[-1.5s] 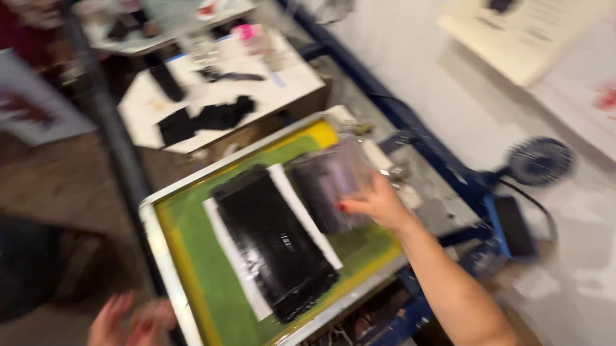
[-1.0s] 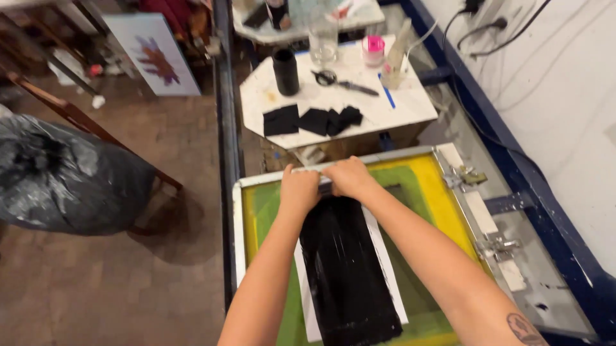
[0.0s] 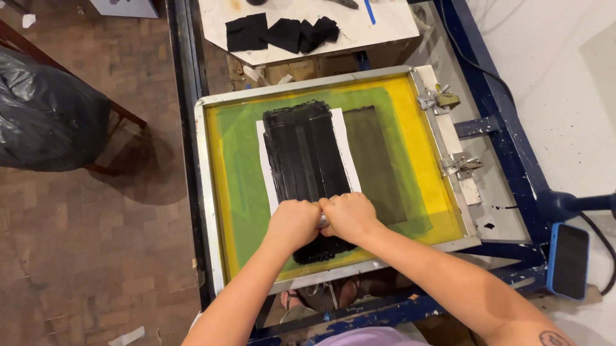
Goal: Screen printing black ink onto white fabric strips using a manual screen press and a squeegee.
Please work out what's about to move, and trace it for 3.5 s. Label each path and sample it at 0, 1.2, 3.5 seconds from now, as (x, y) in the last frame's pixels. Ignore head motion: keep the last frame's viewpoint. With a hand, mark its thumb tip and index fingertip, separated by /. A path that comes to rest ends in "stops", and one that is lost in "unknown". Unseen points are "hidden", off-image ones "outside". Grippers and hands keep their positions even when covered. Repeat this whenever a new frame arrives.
metal squeegee: (322, 220) (308, 159) (295, 154)
left hand: (312, 227)/(309, 219) (303, 171)/(300, 155) (264, 299)/(264, 274)
right hand: (324, 231)/(329, 209) (312, 170)/(316, 152) (306, 162)/(321, 146)

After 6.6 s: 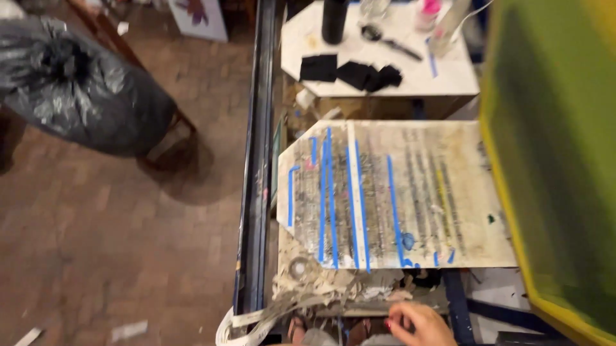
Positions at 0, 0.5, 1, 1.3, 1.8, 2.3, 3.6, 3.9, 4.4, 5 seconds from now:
long white fabric strip: (356, 197) (356, 197) (354, 199) (355, 201) (372, 199) (358, 193) (357, 195) (359, 193) (360, 190) (354, 194)
right hand: (388, 322)/(390, 319) (366, 294)/(365, 280) (366, 281)/(360, 285) (373, 281)/(367, 283) (390, 311)/(390, 312) (358, 258)/(362, 260) (357, 260)/(365, 260) (360, 263)/(367, 261) (364, 263)/(366, 229) (366, 259)/(361, 224)

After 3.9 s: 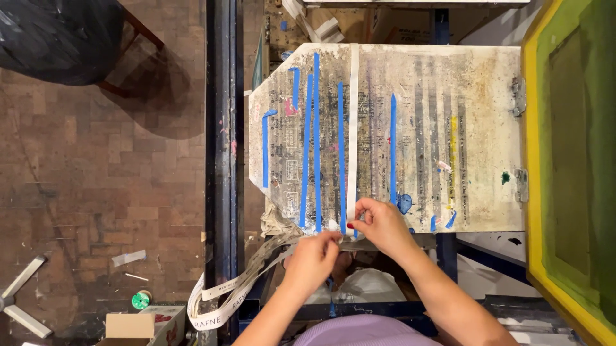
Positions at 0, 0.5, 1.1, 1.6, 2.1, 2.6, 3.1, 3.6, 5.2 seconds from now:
metal squeegee: (527, 318) (527, 318) (527, 318) (527, 318) (527, 318) (527, 318) (527, 318) hidden (555, 235)
yellow-green printing screen with metal frame: (577, 159) (577, 159) (577, 159) (577, 159) (577, 159) (577, 159) (484, 154) (416, 151) (377, 175)
left hand: (330, 240)/(339, 233) (364, 75)/(356, 40) (345, 65)/(349, 18) (351, 65)/(341, 38) (346, 87)/(344, 81) (352, 126)/(351, 65) (340, 136)/(357, 74) (156, 327)/(141, 299) (251, 211)/(262, 198)
right hand: (349, 224)/(357, 224) (354, 225)/(359, 187) (356, 222)/(353, 181) (355, 223)/(350, 182) (352, 231)/(346, 203) (358, 268)/(352, 248) unknown

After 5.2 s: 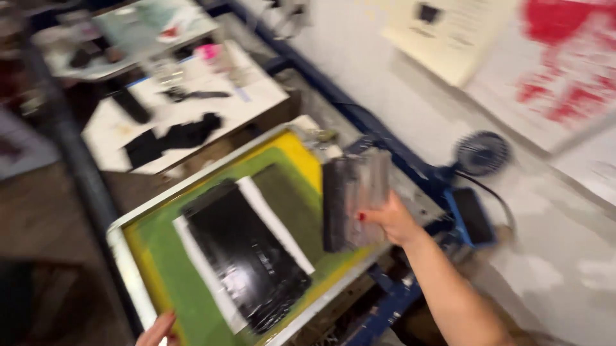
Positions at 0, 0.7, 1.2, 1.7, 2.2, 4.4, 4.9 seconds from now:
metal squeegee: (356, 200) (203, 192) (229, 236) (262, 286) (201, 191) (205, 210) (195, 196)
left hand: (176, 336)/(177, 318) (206, 200)/(197, 193) (231, 250)/(223, 237) (263, 301)/(254, 285) (193, 196)/(190, 193) unknown
right hand: (354, 220)/(361, 190) (209, 199)/(204, 183) (237, 244)/(236, 226) (272, 295)/(266, 271) (207, 198)/(200, 180) (222, 208)/(221, 198) (206, 204)/(216, 182)

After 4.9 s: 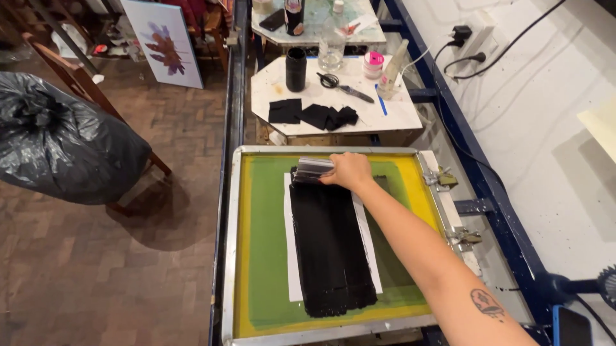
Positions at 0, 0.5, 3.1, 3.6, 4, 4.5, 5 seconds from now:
metal squeegee: (317, 170) (322, 257) hidden (478, 336) stops
yellow-green printing screen with metal frame: hidden (338, 246) hidden (453, 211) stops
right hand: (321, 182)/(337, 168) (328, 261)/(346, 248) (365, 341)/outside (347, 330)/(366, 342) (336, 329)/(335, 309) (347, 310)/(342, 310) (346, 307)/(341, 310)

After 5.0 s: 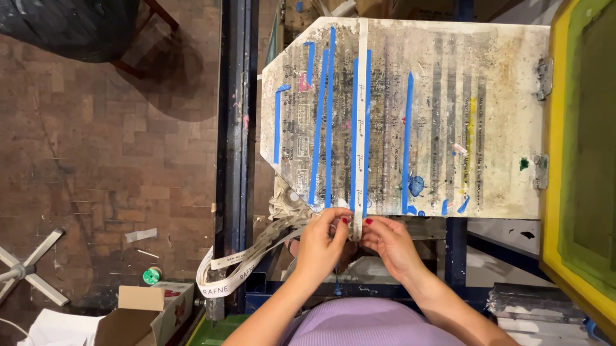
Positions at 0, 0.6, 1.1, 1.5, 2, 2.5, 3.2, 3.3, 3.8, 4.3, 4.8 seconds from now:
long white fabric strip: (361, 125) (361, 124) (367, 127) (390, 123) (367, 123) (362, 121) (362, 121) (362, 122) (361, 122) (365, 113) (361, 115)
left hand: (346, 222)/(352, 216) (338, 229)/(342, 223) (346, 227)/(364, 211) (383, 237)/(419, 223) (357, 238)/(382, 224) (347, 237)/(366, 221) (348, 239)/(365, 223) (349, 239)/(366, 224) (344, 236)/(358, 221) (369, 141)/(376, 136) (368, 34)/outside
right hand: (367, 221)/(361, 222) (364, 218)/(361, 220) (385, 221)/(379, 217) (387, 244)/(383, 236) (377, 199)/(371, 192) (361, 205)/(366, 199) (362, 205)/(367, 198) (362, 205)/(367, 198) (362, 206)/(366, 200) (364, 203)/(368, 192) (364, 199)/(372, 169)

